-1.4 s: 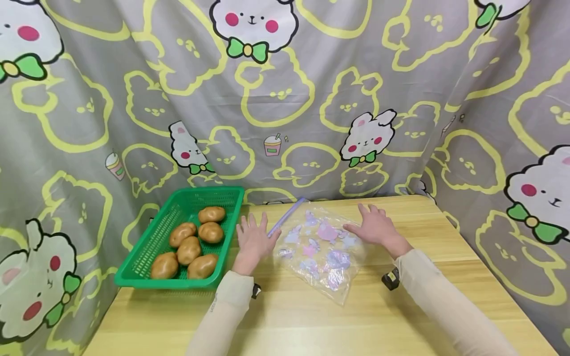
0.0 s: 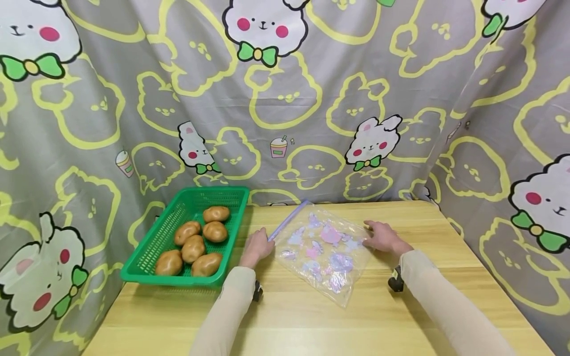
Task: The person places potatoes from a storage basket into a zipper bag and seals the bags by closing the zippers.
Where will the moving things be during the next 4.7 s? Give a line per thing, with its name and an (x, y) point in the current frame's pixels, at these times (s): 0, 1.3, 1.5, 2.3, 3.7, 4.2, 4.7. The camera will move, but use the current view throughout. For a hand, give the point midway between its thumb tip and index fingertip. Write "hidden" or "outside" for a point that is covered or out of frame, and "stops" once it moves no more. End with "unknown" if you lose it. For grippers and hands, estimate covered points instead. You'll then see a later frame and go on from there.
clear patterned zipper bag: (322, 249) (323, 248) (322, 247) (324, 246) (336, 238) (339, 233) (341, 228)
left hand: (270, 239) (269, 236) (268, 229) (273, 228) (291, 236) (296, 236) (301, 236)
right hand: (365, 233) (369, 235) (370, 236) (373, 237) (373, 205) (359, 198) (317, 211)

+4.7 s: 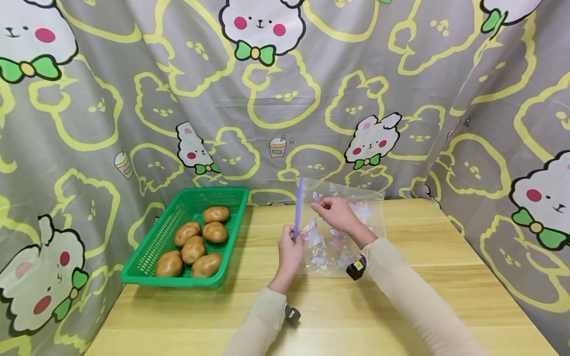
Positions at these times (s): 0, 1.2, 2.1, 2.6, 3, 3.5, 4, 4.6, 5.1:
clear patterned zipper bag: (341, 227) (337, 229) (332, 233) (330, 233) (330, 232) (332, 232) (332, 232) (333, 234) (332, 237)
left hand: (301, 235) (307, 228) (305, 233) (302, 232) (296, 233) (299, 230) (297, 229) (290, 229) (285, 230)
right hand: (316, 211) (309, 214) (310, 220) (316, 220) (319, 218) (321, 220) (324, 225) (335, 220) (339, 216)

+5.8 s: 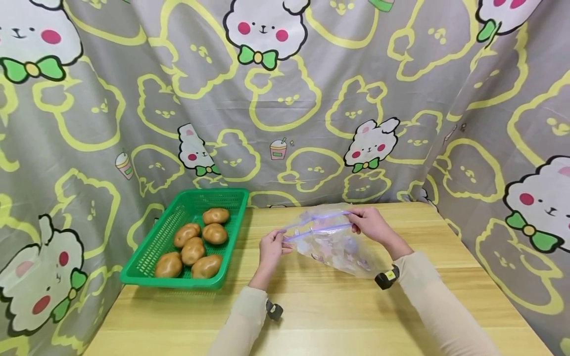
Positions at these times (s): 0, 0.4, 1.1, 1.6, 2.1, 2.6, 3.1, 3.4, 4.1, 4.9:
clear patterned zipper bag: (332, 240) (339, 238) (345, 240) (345, 240) (343, 244) (342, 245) (344, 245) stops
brown potato: (215, 234) (215, 234) (215, 234) (215, 234) (215, 234) (216, 235) (218, 235) (219, 235) (218, 232) (217, 207)
left hand: (285, 234) (293, 230) (246, 205) (222, 215) (215, 225) (216, 229) (218, 230) (219, 233) (218, 233) (218, 208)
right hand: (346, 219) (335, 221) (334, 224) (333, 224) (332, 226) (330, 228) (333, 228) stops

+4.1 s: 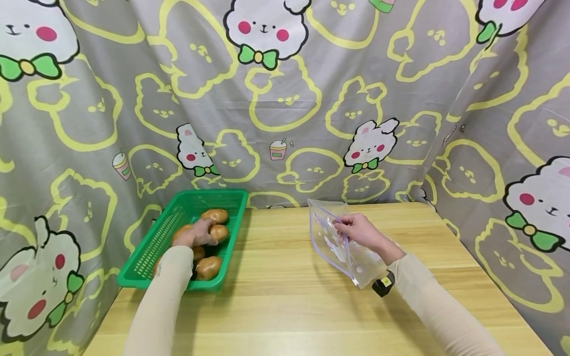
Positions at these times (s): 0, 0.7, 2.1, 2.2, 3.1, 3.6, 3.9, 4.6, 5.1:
brown potato: (217, 233) (216, 208) (306, 228) (310, 230) (313, 242) (313, 244) (317, 248) (314, 245) (328, 239)
left hand: (217, 233) (217, 209) (309, 229) (312, 230) (319, 239) (319, 242) (322, 246) (317, 244) (315, 240)
right hand: (334, 228) (336, 226) (332, 226) (332, 226) (330, 225) (329, 222) (329, 221) (334, 213) (335, 213)

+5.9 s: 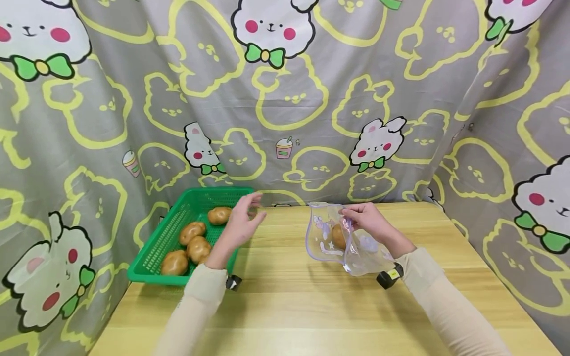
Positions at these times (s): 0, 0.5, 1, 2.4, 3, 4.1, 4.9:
left hand: (264, 204) (233, 200) (222, 206) (219, 213) (222, 218) (227, 222) (228, 219)

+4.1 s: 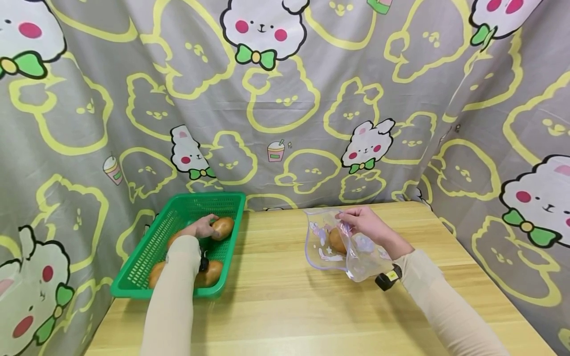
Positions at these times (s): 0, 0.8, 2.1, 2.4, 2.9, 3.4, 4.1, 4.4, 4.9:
oblong brown potato: (222, 227) (222, 224) (244, 207) (266, 213) (294, 229) (310, 239) (318, 243) (320, 243) (354, 253)
left hand: (218, 229) (219, 225) (240, 206) (263, 213) (292, 227) (309, 238) (316, 241) stops

